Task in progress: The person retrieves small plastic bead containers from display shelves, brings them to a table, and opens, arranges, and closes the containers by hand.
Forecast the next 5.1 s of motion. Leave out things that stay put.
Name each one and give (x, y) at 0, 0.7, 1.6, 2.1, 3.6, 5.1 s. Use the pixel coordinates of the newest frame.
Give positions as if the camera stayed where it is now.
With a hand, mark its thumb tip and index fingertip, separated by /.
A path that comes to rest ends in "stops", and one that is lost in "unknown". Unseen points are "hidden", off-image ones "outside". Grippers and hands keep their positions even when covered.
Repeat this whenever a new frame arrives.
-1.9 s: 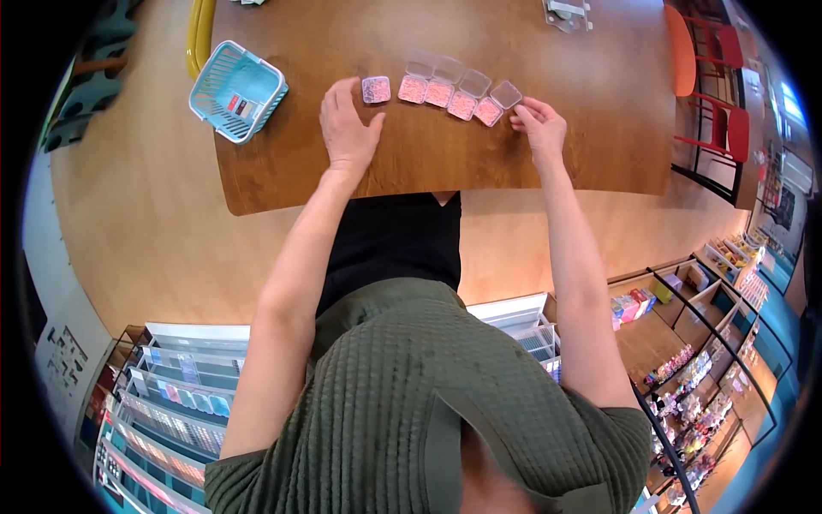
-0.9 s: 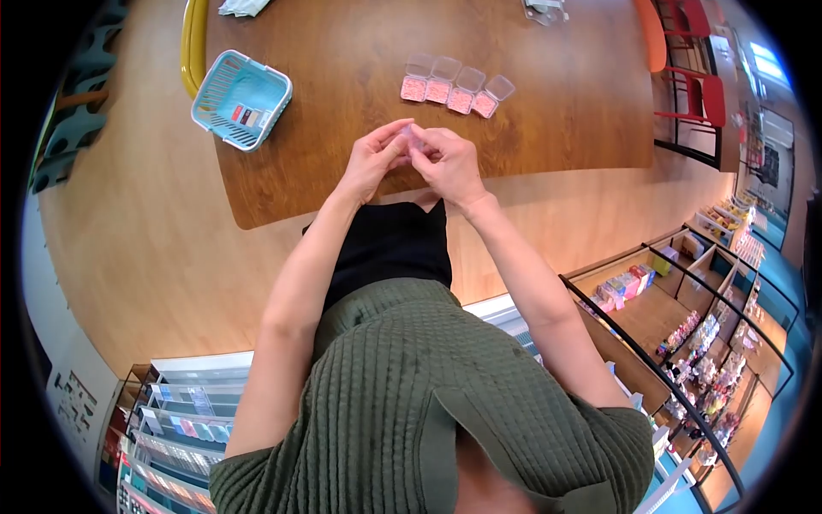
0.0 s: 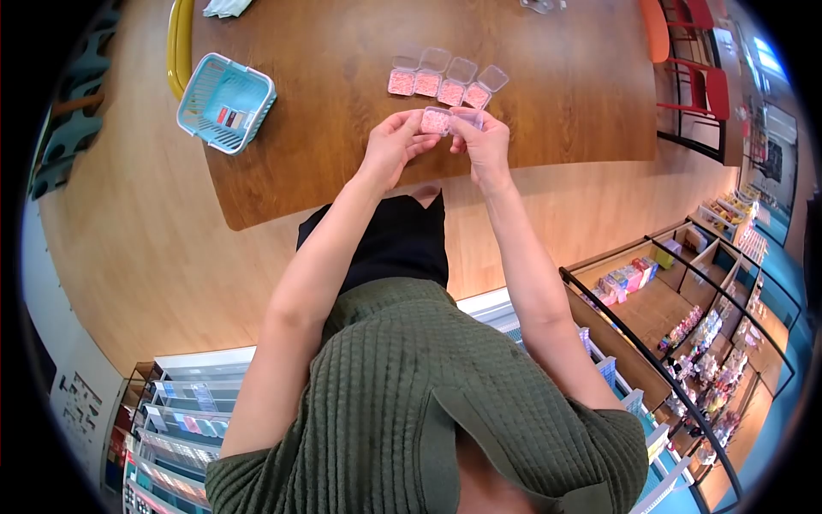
small clear bead container with hinged lid: (435, 121) (438, 93) (439, 95) (437, 97) (464, 109) (413, 82)
left hand: (415, 113)/(425, 115) (421, 89)/(423, 95) (421, 86)/(422, 95) (422, 89)/(422, 98) (452, 97)/(449, 105) (396, 74)/(395, 87)
right hand: (452, 117)/(452, 111) (454, 81)/(452, 82) (457, 79)/(451, 85) (456, 84)/(451, 87) (486, 96)/(478, 101) (441, 63)/(432, 81)

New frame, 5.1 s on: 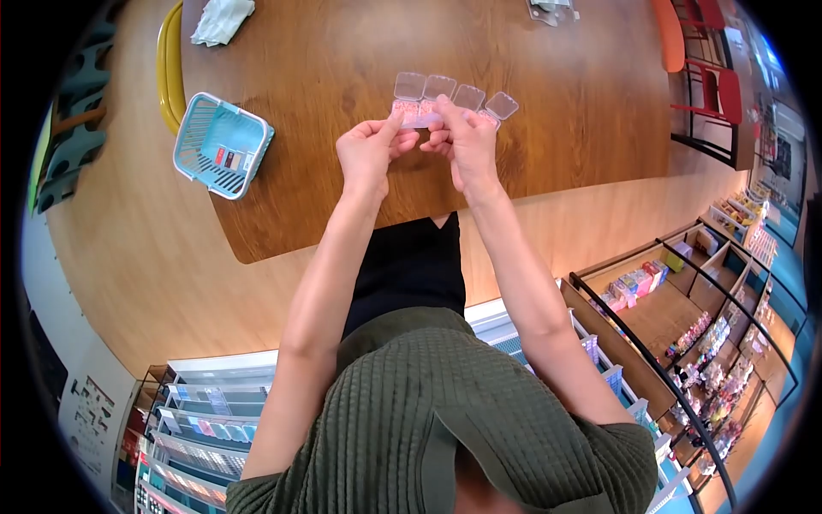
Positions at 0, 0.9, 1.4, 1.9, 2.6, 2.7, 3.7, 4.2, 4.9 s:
small clear bead container with hinged lid: (416, 118) (427, 133) (398, 172) (394, 171) (265, 199) (219, 195) (247, 164) stops
left hand: (397, 110)/(397, 124) (408, 125)/(407, 134) (389, 157)/(399, 167) (387, 176)/(392, 170) (254, 210)/(273, 203) (219, 232)/(237, 216) (384, 154)/(363, 108) (395, 126)/(395, 97) (420, 128)/(417, 89)
right hand: (445, 99)/(437, 118) (457, 118)/(445, 124) (401, 189)/(416, 128) (396, 201)/(403, 136) (270, 218)/(250, 212) (227, 203)/(211, 197) (418, 85)/(413, 65) (411, 125)/(403, 120) (456, 87)/(450, 68)

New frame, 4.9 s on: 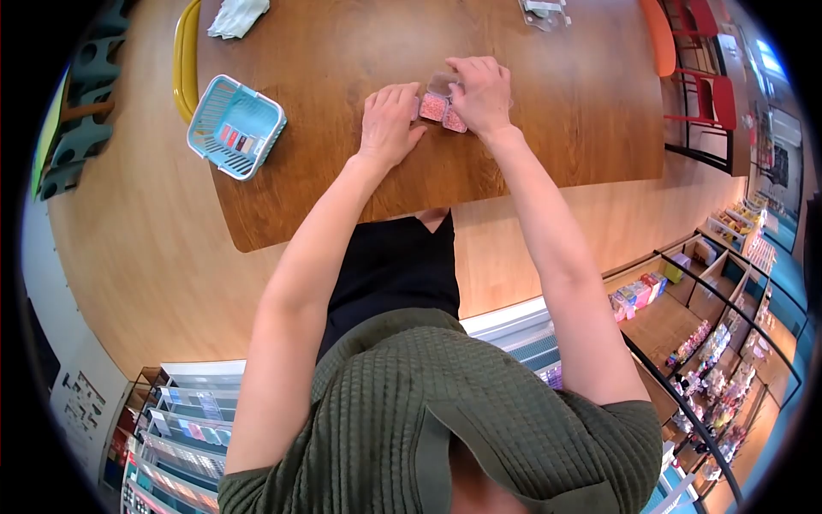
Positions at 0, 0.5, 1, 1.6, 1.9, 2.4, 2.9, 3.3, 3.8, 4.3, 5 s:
clear container of pink beads: (415, 107) (411, 109) (403, 109) (394, 109) (394, 109) (394, 109) (429, 101) (426, 115) (387, 179) (285, 273) (243, 447)
clear container of pink beads: (433, 108) (431, 104) (437, 107) hidden hidden hidden (440, 110) (433, 125) (389, 197) (296, 295) (249, 454)
clear container of pink beads: (455, 120) (455, 119) (456, 118) (459, 113) (462, 115) (463, 115) (463, 115) (464, 115) (386, 163) (268, 265) (238, 449)
clear container of pink beads: (484, 120) (484, 120) (484, 120) (484, 120) (481, 123) (486, 116) (485, 112) (473, 110) (395, 136) (264, 223) (231, 431)
left hand: (420, 121)/(419, 84) (419, 119)/(419, 86) (442, 128)/(446, 86) (453, 126)/(458, 98) (464, 129)/(467, 101) (461, 127)/(467, 88) (427, 115)/(434, 89) (432, 129)/(432, 104) (392, 184)/(395, 166) (221, 288)/(276, 241) (230, 448)/(226, 437)
right hand: (454, 83)/(449, 65) (441, 123)/(432, 110) (477, 97)/(469, 81) (467, 140)/(460, 122) (505, 106)/(505, 97) (497, 142)/(494, 126) (488, 123)/(497, 111) (462, 124)/(476, 107) (390, 188)/(386, 136) (308, 299)/(241, 254) (252, 456)/(228, 460)

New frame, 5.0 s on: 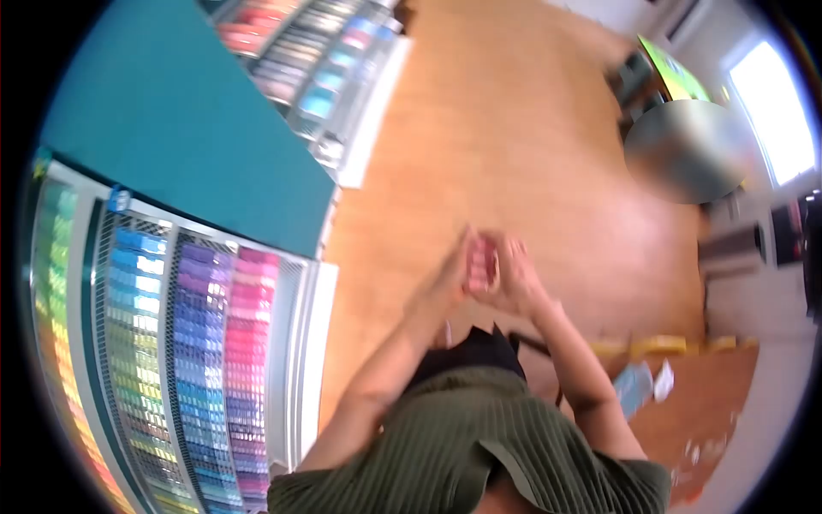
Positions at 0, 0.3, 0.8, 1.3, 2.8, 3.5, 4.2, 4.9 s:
clear container of pink beads: (478, 270) (412, 182) (339, 62) (297, 7) hidden hidden hidden hidden
clear container of pink beads: (477, 283) (411, 189) (342, 61) (298, 5) hidden hidden hidden hidden
clear container of pink beads: (478, 257) (410, 171) (335, 56) (293, 3) hidden hidden hidden hidden
clear container of pink beads: (479, 244) (410, 163) (332, 56) (290, 2) hidden hidden hidden hidden
left hand: (467, 224)/(490, 244) (395, 156)/(423, 162) (317, 60)/(339, 59) (276, 24)/(299, 17) (288, 36)/(292, 35) (285, 47)/(289, 49) stops
right hand: (474, 286)/(484, 234) (410, 182)/(404, 143) (341, 55)/(325, 38) (305, 7)/outside (248, 20)/(231, 14) outside outside outside

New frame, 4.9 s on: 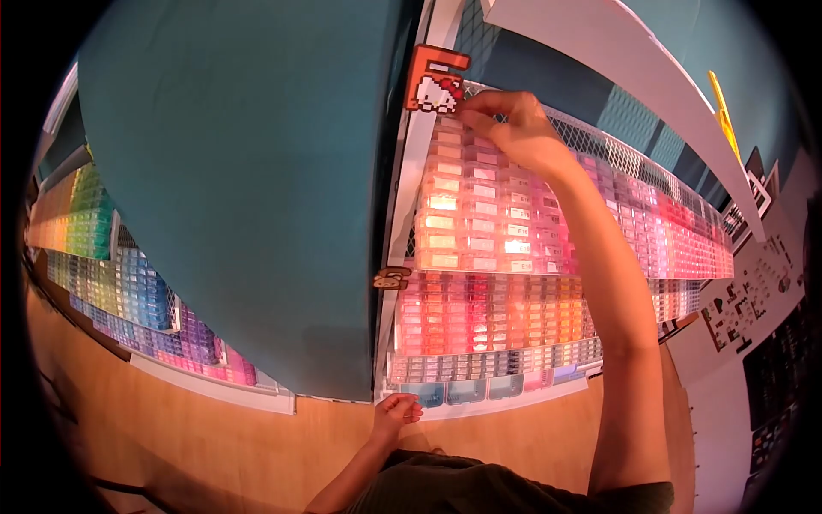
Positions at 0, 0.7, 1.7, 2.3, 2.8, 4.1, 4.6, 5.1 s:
clear container of pale pink beads: hidden hidden hidden hidden (478, 98) (481, 121) stops
right hand: (468, 118)/(465, 116) (457, 126)/(458, 115) (440, 129)/(440, 114) (427, 125)/(427, 118) (462, 103)/(459, 91) (495, 124)/(490, 103) (511, 110)/(503, 105) (539, 140)/(541, 123)

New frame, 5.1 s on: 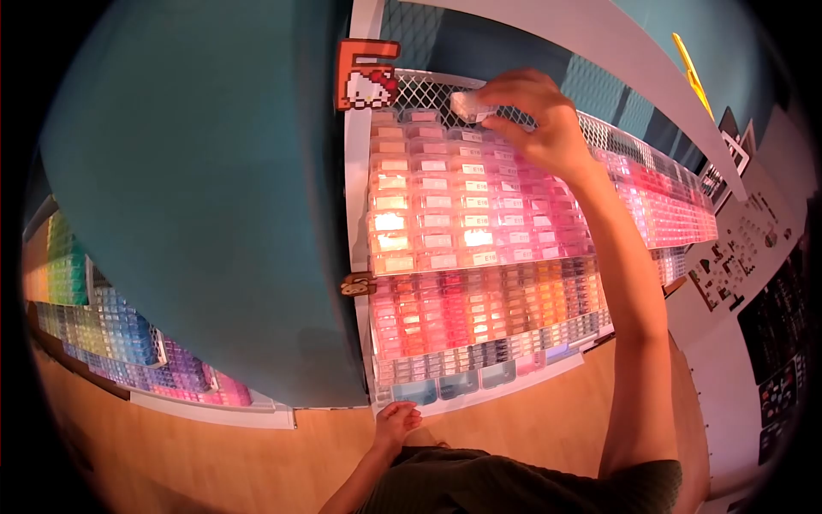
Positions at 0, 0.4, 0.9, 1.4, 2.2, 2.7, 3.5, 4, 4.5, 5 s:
labeled clear containers of cream-pink beads: (470, 105) (479, 100) (466, 123) (465, 122) (463, 120) (462, 118) (487, 152) (495, 145) (507, 264) (503, 295)
left hand: (408, 404)/(413, 405) (411, 404)/(416, 404) (411, 405)/(416, 406) (418, 403)/(423, 404) (417, 402)/(422, 403) (423, 401)/(426, 402) (500, 272)/(496, 238) (495, 298)/(504, 275) (468, 275)/(507, 261) (477, 292)/(504, 282)
right hand: (490, 122)/(490, 103) (498, 116)/(501, 101) (507, 109)/(496, 102) (478, 127)/(466, 111) (473, 124)/(464, 107) (466, 122)/(462, 112) (502, 169)/(510, 143) (504, 168)/(511, 130) (525, 280)/(511, 226) (514, 320)/(509, 269)

